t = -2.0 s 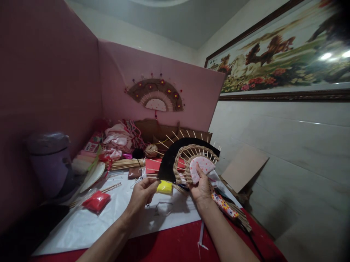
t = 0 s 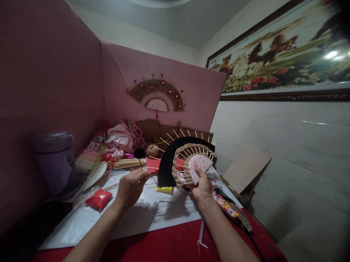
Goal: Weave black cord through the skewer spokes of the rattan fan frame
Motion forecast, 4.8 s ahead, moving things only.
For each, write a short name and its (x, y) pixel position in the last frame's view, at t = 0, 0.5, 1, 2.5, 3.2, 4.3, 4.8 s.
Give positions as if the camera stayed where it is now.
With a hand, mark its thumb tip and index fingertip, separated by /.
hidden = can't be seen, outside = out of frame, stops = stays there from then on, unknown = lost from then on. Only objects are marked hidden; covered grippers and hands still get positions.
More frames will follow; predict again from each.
rattan fan frame with skewer spokes: (185, 159) (182, 162) (180, 162) (174, 170) hidden (184, 166) (179, 172)
left hand: (147, 176)/(151, 177) (147, 174)/(147, 176) (151, 175)/(150, 177) (145, 172)/(146, 172) (146, 174)/(144, 175) (160, 186)/(159, 191) (145, 170)/(145, 173)
right hand: (194, 165)/(194, 164) (190, 167)/(191, 165) (190, 167)/(190, 164) (185, 170)/(183, 168) unknown

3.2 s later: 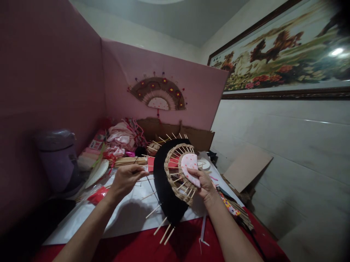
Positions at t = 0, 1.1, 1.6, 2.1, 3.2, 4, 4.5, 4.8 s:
rattan fan frame with skewer spokes: hidden (186, 165) (181, 170) hidden (172, 180) stops
left hand: (148, 172)/(146, 174) (161, 184)/(161, 189) (147, 168)/(147, 172) (139, 163)/(140, 165) (143, 165)/(142, 170) (151, 174)/(150, 174) (146, 173)/(148, 172) (144, 170)/(140, 175)

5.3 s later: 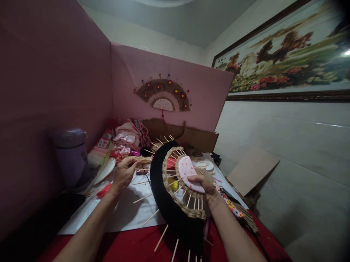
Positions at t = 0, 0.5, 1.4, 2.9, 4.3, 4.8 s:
rattan fan frame with skewer spokes: (174, 183) (174, 185) (173, 182) (173, 178) (175, 164) (177, 161)
left hand: (141, 161)/(141, 164) (145, 166)/(140, 169) (151, 169)/(149, 165) (139, 159)/(150, 161) unknown
right hand: (189, 180)/(184, 176) (188, 185)/(181, 181) (190, 181)/(182, 177) (188, 176)/(183, 173) (188, 166)/(181, 168) (192, 165)/(186, 163)

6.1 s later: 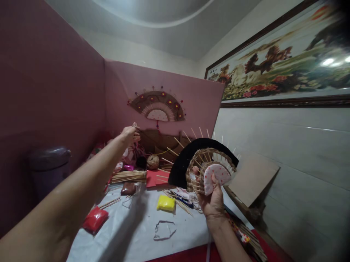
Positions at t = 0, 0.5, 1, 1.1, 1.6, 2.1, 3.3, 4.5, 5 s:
rattan fan frame with skewer spokes: (202, 164) (205, 165) (204, 166) (204, 166) (202, 166) (204, 165) (203, 164) (214, 167) (210, 167)
ball of black cord: (141, 163) (141, 163) (146, 210) (147, 224) (151, 246) (137, 161) (140, 166) (140, 166) (143, 191)
right hand: (212, 174)/(205, 169) (213, 174)/(206, 169) (212, 175)/(206, 170) (211, 175)/(207, 170) (210, 176)/(204, 171) (211, 175)/(205, 171) (213, 175)/(207, 170) (218, 175)/(214, 173) (213, 176)/(210, 174)

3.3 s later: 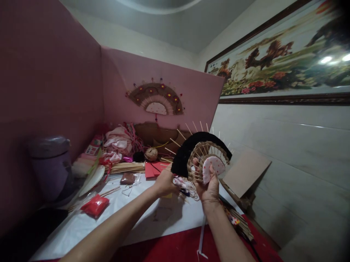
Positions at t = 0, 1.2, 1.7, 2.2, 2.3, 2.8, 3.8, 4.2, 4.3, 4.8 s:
rattan fan frame with skewer spokes: (200, 156) (210, 159) (206, 159) (206, 158) (206, 158) (205, 158) (202, 157) stops
ball of black cord: (139, 156) (139, 156) (142, 181) (138, 160) (138, 159) (142, 153) (141, 158) stops
right hand: (209, 166)/(203, 161) (213, 166)/(210, 165) (209, 167)/(205, 165) (209, 166)/(204, 166) stops

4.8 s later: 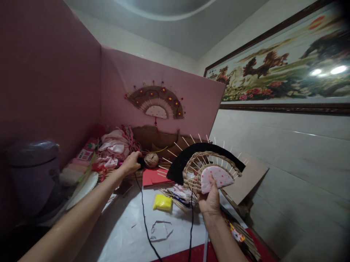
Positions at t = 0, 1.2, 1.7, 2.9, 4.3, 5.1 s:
ball of black cord: (141, 163) (141, 181) (139, 179) (138, 187) (134, 197) (134, 197)
brown clay packet: (124, 188) hidden hidden hidden hidden (94, 194)
left hand: (138, 164)/(142, 158) (137, 181)/(142, 178) (132, 177)/(137, 173) (133, 186)/(133, 186) (123, 181)/(127, 170) (105, 167)/(104, 171)

